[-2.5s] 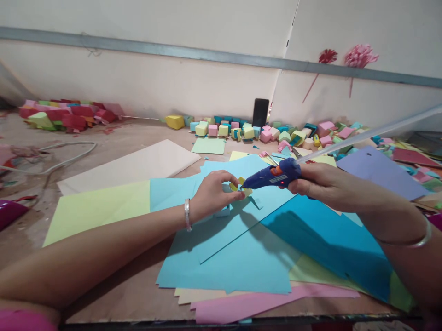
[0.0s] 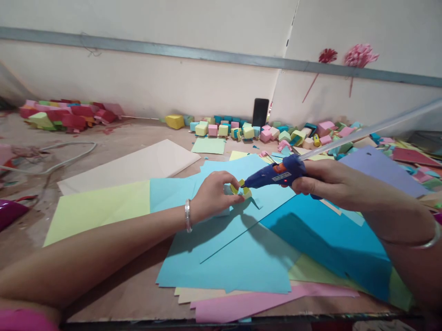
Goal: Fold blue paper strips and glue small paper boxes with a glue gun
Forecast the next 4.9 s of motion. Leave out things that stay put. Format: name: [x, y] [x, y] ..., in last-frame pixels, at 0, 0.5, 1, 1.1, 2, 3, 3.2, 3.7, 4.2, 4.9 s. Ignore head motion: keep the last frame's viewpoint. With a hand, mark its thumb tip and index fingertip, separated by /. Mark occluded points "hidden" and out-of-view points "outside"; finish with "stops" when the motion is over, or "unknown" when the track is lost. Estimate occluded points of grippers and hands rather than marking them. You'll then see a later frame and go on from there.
blue hot glue gun: [280, 172] [275, 178] [273, 180] [274, 180] [277, 170] [280, 160] [281, 159] [280, 161] [283, 157] [272, 174]
left hand: [242, 198]/[239, 193] [244, 199]/[241, 194] [244, 200]/[241, 194] [244, 201]/[241, 195] [244, 200]/[240, 195] [245, 206]/[241, 197] [244, 204]/[240, 196] [245, 204]/[240, 197] [245, 202]/[239, 196] [244, 199]/[240, 196]
right hand: [288, 184]/[287, 190] [285, 186]/[284, 194] [284, 188]/[283, 194] [284, 187]/[282, 194] [281, 174]/[279, 187] [288, 152]/[287, 172] [286, 154]/[286, 172] [285, 155]/[287, 173] [291, 157]/[292, 179] [277, 180]/[290, 190]

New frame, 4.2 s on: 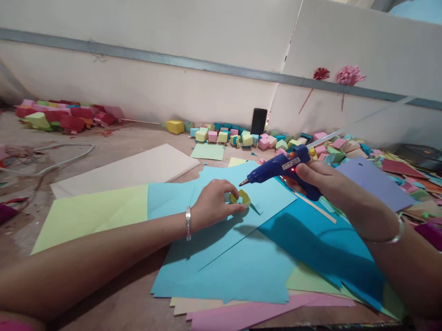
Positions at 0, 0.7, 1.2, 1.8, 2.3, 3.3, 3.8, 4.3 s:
blue hot glue gun: [282, 165] [271, 181] [272, 183] [276, 176] outside outside outside outside
purple paper sheet: [376, 184] [376, 184] [376, 184] [376, 184] [376, 184] [375, 178] [401, 152] outside
left hand: [244, 208]/[238, 202] [243, 206]/[239, 203] [243, 209]/[240, 204] [242, 210]/[240, 203] [245, 214]/[244, 193] [349, 170]/[343, 162] [369, 144]/[362, 142] [393, 165]/[395, 157]
right hand: [289, 166]/[290, 186] [275, 187]/[288, 198] [275, 190]/[291, 199] [282, 182]/[292, 194] outside/[413, 130] outside outside unknown

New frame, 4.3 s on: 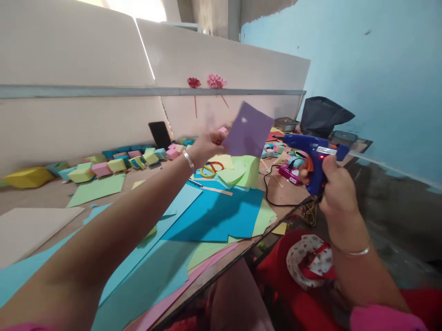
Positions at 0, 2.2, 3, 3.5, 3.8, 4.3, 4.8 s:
blue hot glue gun: [316, 152] [438, 222] [272, 296] outside [287, 278] [274, 269] [277, 266]
purple paper sheet: [249, 131] [374, 175] [230, 231] [229, 298] [172, 253] [225, 262] [233, 255]
left hand: [231, 151]/[230, 145] [253, 202]/[256, 205] [224, 311]/[231, 279] [191, 320]/[199, 299] [153, 278]/[156, 272] [214, 273]/[223, 252] [220, 278]/[235, 262]
right hand: [330, 153]/[308, 166] [377, 211]/[404, 214] [260, 302]/[256, 296] outside [275, 329]/[271, 306] [259, 301]/[259, 289] [262, 277]/[266, 277]

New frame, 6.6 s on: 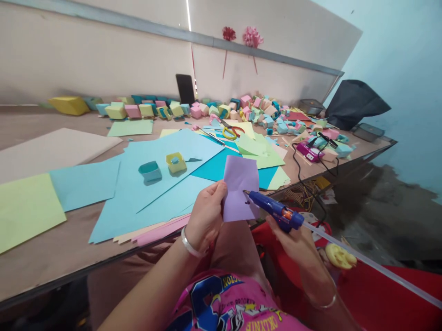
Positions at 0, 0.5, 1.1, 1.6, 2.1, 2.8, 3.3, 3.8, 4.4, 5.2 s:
blue hot glue gun: [282, 207] [276, 210] [278, 201] [280, 194] [275, 194] [281, 182] [285, 173] [262, 148] [258, 157] [266, 163]
purple paper sheet: [240, 188] [241, 189] [240, 189] [238, 191] [229, 192] [231, 187] [235, 188] [216, 177] stops
left hand: [235, 183]/[234, 186] [235, 183]/[236, 188] [236, 183]/[237, 190] [233, 184]/[234, 190] [230, 182]/[234, 190] [227, 181]/[231, 185] [232, 184]/[225, 168] [250, 185]/[261, 199] [250, 192]/[251, 207] [258, 203]/[262, 221]

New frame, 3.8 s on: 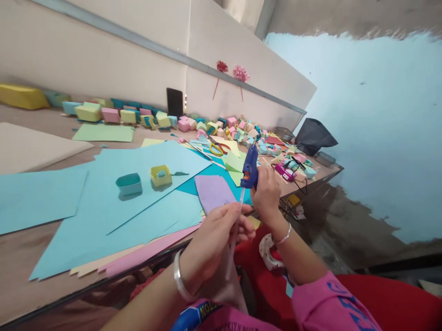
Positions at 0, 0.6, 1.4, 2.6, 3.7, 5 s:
blue hot glue gun: [251, 168] [247, 176] [255, 183] [251, 193] [250, 197] [259, 167]
left hand: [243, 203]/[252, 216] [242, 209]/[243, 224] [250, 220]/[253, 238] [260, 237]/[261, 240] [260, 229]/[266, 238] [220, 228]/[227, 219]
right hand: [257, 182]/[254, 170] [255, 190]/[250, 177] [257, 196]/[256, 179] [252, 201]/[250, 188] [254, 203]/[250, 193] [254, 182]/[256, 177]

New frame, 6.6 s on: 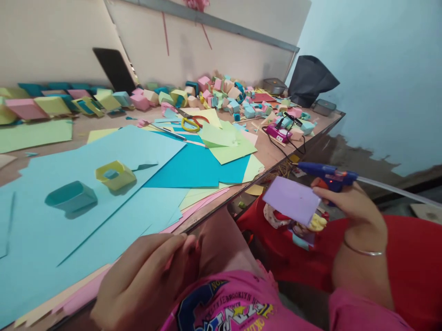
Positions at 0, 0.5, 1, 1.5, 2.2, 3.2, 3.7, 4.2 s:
blue hot glue gun: [329, 177] [290, 159] [234, 133] [159, 143] [160, 156] [184, 86] [262, 112] [242, 143]
left hand: [189, 241]/[188, 245] [177, 250]/[177, 251] [7, 215]/[19, 209] [105, 191]/[103, 184] [114, 186]/[113, 184] [99, 179]/[103, 176] unknown

